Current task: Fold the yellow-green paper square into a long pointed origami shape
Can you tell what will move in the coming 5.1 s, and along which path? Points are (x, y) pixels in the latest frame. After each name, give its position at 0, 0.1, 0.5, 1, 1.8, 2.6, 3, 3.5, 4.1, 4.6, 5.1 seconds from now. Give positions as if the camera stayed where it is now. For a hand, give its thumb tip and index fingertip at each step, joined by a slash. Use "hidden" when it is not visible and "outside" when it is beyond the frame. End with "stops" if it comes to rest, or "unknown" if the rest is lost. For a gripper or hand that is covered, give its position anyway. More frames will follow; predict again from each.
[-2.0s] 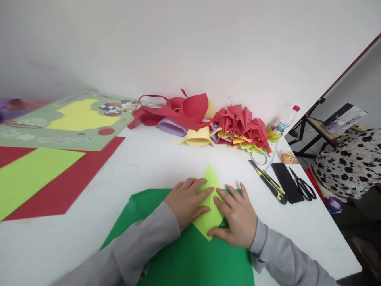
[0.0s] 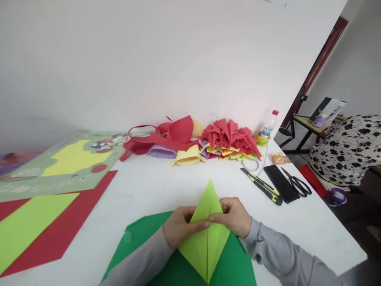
yellow-green folded origami paper: (208, 233) (207, 235) (211, 246) (211, 254) (210, 241) (207, 252) (207, 256) (208, 237) (214, 225) (214, 227) (214, 232)
left hand: (211, 225)/(210, 219) (213, 226)/(211, 229) (218, 240)/(214, 247) (217, 258)/(213, 260) (217, 233)/(215, 238) (214, 256)/(211, 258) (214, 257)/(212, 258) (216, 229)/(215, 234) (209, 215)/(205, 224) (209, 212)/(196, 230) (211, 211)/(197, 227)
right hand: (206, 221)/(215, 217) (207, 221)/(216, 220) (204, 234)/(204, 226) (215, 202)/(220, 212) (213, 217)/(219, 221) (216, 209)/(218, 211) (221, 200)/(219, 209) (214, 217)/(213, 216) (213, 217)/(208, 213) (212, 221)/(208, 218) (211, 227)/(208, 223)

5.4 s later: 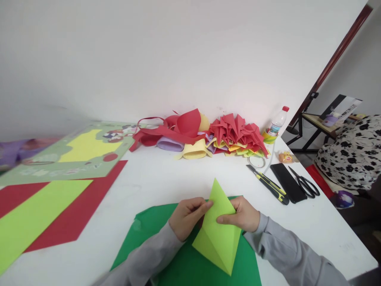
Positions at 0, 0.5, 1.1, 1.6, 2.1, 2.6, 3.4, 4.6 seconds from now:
yellow-green folded origami paper: (219, 227) (220, 230) (219, 233) (218, 236) (217, 241) (217, 247) (217, 241) (221, 218)
left hand: (215, 202)/(204, 220) (212, 203)/(207, 215) (212, 204)/(211, 206) (209, 199)/(207, 205) (201, 192)/(200, 195) (224, 220)/(219, 223) (197, 184)/(204, 192) (221, 225)/(218, 221)
right hand: (217, 223)/(212, 219) (216, 227)/(212, 221) (215, 230)/(211, 226) (214, 232)/(214, 231) (214, 238)/(215, 236) (211, 242)/(227, 237) (218, 216)/(233, 230) (220, 209)/(216, 206)

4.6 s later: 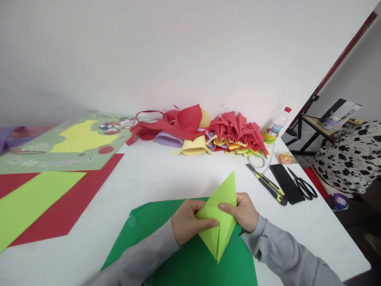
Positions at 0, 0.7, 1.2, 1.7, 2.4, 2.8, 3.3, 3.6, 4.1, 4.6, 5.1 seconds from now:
yellow-green folded origami paper: (219, 217) (219, 214) (220, 213) (223, 210) (225, 204) (220, 197) (220, 194) (221, 192) (219, 193) (223, 197) (226, 201)
left hand: (219, 224)/(216, 220) (214, 205)/(207, 209) (219, 212)/(211, 216) (226, 223)/(219, 228) (230, 227)/(217, 241) (226, 224)/(216, 231) (225, 229)/(215, 229) (223, 236)/(218, 228) (226, 223)/(217, 229) unknown
right hand: (219, 207)/(214, 205) (221, 206)/(215, 202) (222, 203)/(217, 198) (225, 198)/(222, 193) (229, 192)/(224, 189) (222, 204)/(221, 190) (223, 202)/(223, 190) (224, 200)/(224, 189) (225, 198)/(223, 189) (240, 182)/(234, 181) (233, 190)/(229, 185)

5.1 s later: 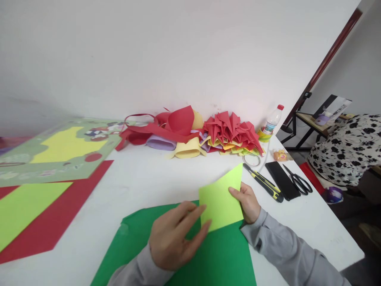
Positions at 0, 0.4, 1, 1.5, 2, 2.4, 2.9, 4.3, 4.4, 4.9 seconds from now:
yellow-green folded origami paper: (221, 202) (215, 219) (218, 219) (218, 219) (218, 215) (219, 214) (217, 207) stops
left hand: (203, 218)/(206, 208) (208, 221)/(212, 213) (212, 258)/(213, 218) (210, 252)/(212, 219) (209, 231)/(210, 221) (204, 221)/(210, 222) (203, 218)/(210, 216) (201, 226)/(216, 194) stops
right hand: (228, 190)/(224, 186) (214, 209)/(216, 197) (225, 191)/(224, 188) (224, 194)/(223, 192) (224, 194)/(223, 193) (231, 186)/(227, 191) (209, 236)/(209, 230) (199, 250)/(204, 213) (198, 248)/(203, 212) (193, 243)/(199, 209)

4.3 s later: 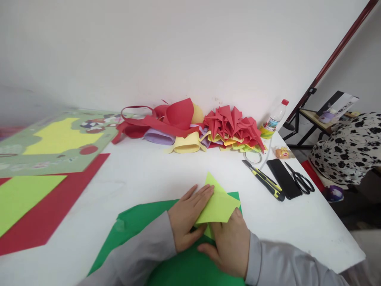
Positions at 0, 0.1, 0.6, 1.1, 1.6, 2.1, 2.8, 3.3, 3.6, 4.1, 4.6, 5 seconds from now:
yellow-green folded origami paper: (217, 205) (217, 207) (217, 205) (217, 207) (216, 206) (214, 204) (214, 202) (215, 202) (216, 201) (217, 199) (217, 197) (215, 199)
left hand: (200, 223)/(215, 192) (199, 224)/(215, 191) (199, 225)/(214, 189) (198, 226)/(217, 195) (204, 226)/(218, 199) (204, 209)/(213, 199) (201, 201)/(204, 196) (203, 207)/(205, 194) (201, 210)/(207, 193) (197, 210)/(210, 192) (195, 211)/(207, 192) (192, 210)/(205, 191)
right hand: (197, 247)/(203, 211) (196, 246)/(201, 210) (191, 241)/(197, 206) (197, 247)/(202, 209) (203, 240)/(204, 217) (202, 240)/(207, 209) (198, 239)/(207, 200) (208, 230)/(212, 192) (210, 233)/(215, 189) (205, 236)/(210, 196) (200, 238)/(206, 201) (198, 241)/(205, 203)

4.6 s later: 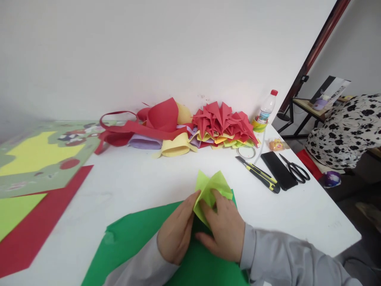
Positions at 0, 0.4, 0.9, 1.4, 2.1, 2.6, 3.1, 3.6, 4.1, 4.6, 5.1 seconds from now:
left hand: (189, 213)/(199, 193) (185, 213)/(197, 193) (189, 214)/(199, 192) (193, 214)/(199, 192) (198, 214)/(204, 192) (197, 214)/(208, 195) (196, 207)/(199, 189) (199, 207)/(202, 192) (201, 199)/(202, 192) (199, 201)/(202, 193) (200, 202)/(204, 192)
right hand: (196, 239)/(199, 202) (194, 243)/(198, 204) (196, 241)/(196, 204) (195, 243)/(201, 199) (199, 230)/(210, 182) (204, 216)/(222, 173) (210, 208)/(216, 180) (205, 210)/(206, 189) (208, 209)/(205, 191) (209, 204)/(207, 199) (208, 200)/(206, 211)

